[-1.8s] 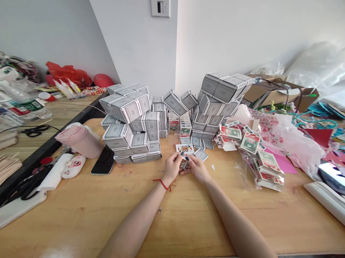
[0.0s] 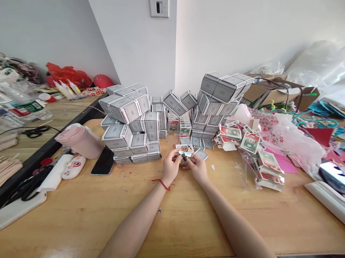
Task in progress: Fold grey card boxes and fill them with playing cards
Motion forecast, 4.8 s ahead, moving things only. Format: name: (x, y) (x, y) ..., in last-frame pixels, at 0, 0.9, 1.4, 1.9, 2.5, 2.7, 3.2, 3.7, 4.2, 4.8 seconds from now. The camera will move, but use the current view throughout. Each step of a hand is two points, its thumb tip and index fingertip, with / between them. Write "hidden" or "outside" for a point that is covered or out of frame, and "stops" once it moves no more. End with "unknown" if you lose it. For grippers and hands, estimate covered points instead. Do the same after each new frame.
folded grey-backed playing card piece: (184, 161) (184, 160) (186, 161) (185, 161) (190, 155) (188, 157) (187, 159) stops
left hand: (181, 156)/(181, 151) (179, 156)/(184, 153) (182, 157)/(186, 152) (175, 153)/(175, 150) (185, 160)/(183, 155) (187, 163)/(185, 161) (189, 165)/(184, 160) (192, 166)/(188, 153) stops
right hand: (185, 159)/(184, 157) (186, 160)/(181, 157) (189, 158)/(186, 155) (190, 156)/(184, 155) (196, 153)/(193, 151) (192, 155)/(189, 151) (191, 156)/(189, 150) (190, 156)/(188, 149) (191, 156)/(189, 149) (189, 157)/(188, 149)

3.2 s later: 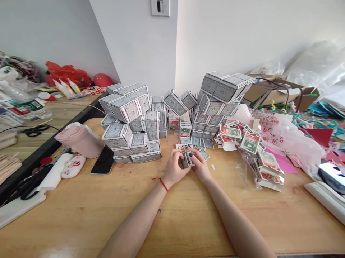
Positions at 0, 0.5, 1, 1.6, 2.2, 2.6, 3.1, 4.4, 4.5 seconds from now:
left hand: (189, 165)/(184, 160) (192, 166)/(188, 153) stops

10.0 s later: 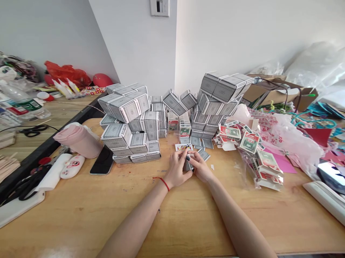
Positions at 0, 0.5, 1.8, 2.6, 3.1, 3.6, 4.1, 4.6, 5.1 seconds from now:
folded grey-backed playing card piece: (188, 164) (188, 161) (189, 158) (188, 155) (189, 157) (187, 157) (186, 157) stops
left hand: (190, 172)/(188, 149) (191, 169)/(189, 154) (184, 157)/(184, 151) (187, 164)/(188, 152) (189, 169)/(187, 151) (186, 164)/(186, 151) (185, 164)/(185, 151) (182, 164)/(184, 151) (181, 163)/(182, 151)
right hand: (189, 159)/(189, 155) (189, 158)/(189, 151) (185, 163)/(191, 148) (190, 159)/(190, 150) (191, 162)/(189, 149) (190, 158)/(187, 154) (190, 157)/(187, 157) (190, 156)/(188, 163) (190, 158)/(190, 162)

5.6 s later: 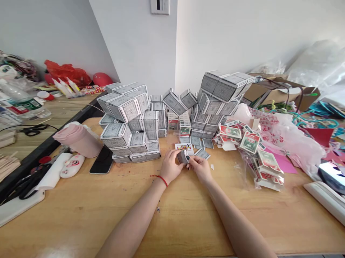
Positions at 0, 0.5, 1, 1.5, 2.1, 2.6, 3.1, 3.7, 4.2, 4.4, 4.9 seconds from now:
folded grey-backed playing card piece: (183, 157) (185, 157) (187, 158) (184, 159) (185, 163) (186, 163) (186, 163) (186, 163) stops
left hand: (182, 164)/(182, 152) (184, 164)/(184, 152) (185, 165)/(186, 152) (183, 164)/(185, 153) (185, 158)/(184, 157) (185, 159)/(186, 161) (185, 158)/(186, 162) (182, 157)/(184, 164) (179, 156)/(182, 159) (177, 157)/(179, 153) (181, 160)/(186, 151)
right hand: (189, 158)/(186, 161) (189, 157)/(188, 161) (191, 157)/(187, 159) (187, 163)/(184, 157) (189, 158)/(188, 159) (189, 160)/(188, 163) (191, 159)/(189, 160) (191, 158)/(189, 160) (190, 158)/(187, 155) (192, 158)/(188, 151) (191, 157)/(185, 151)

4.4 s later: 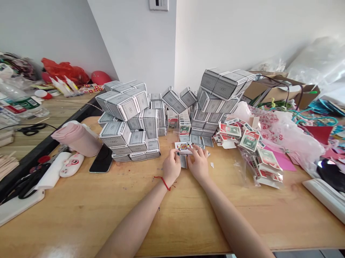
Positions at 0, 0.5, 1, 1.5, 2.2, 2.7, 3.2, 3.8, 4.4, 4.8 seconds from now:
face playing card: (183, 147) (183, 147) (184, 149) (184, 152) (178, 151) (177, 152) (175, 153) (185, 150) (186, 152) (184, 154)
left hand: (176, 156)/(179, 152) (181, 158)/(186, 149) (182, 158)/(187, 150) (178, 155)/(183, 152) (175, 152)/(174, 147) (177, 152)/(176, 151) (178, 154)/(178, 151) (186, 159)/(188, 148) (188, 160)/(191, 149) (178, 152)/(178, 144)
right hand: (191, 157)/(188, 149) (191, 156)/(185, 150) (194, 157)/(186, 153) (189, 155)/(188, 147) (194, 155)/(189, 152) (193, 153)/(190, 152) (193, 153)/(199, 142) (191, 154)/(193, 149) (192, 153)/(189, 151) (189, 155)/(188, 154)

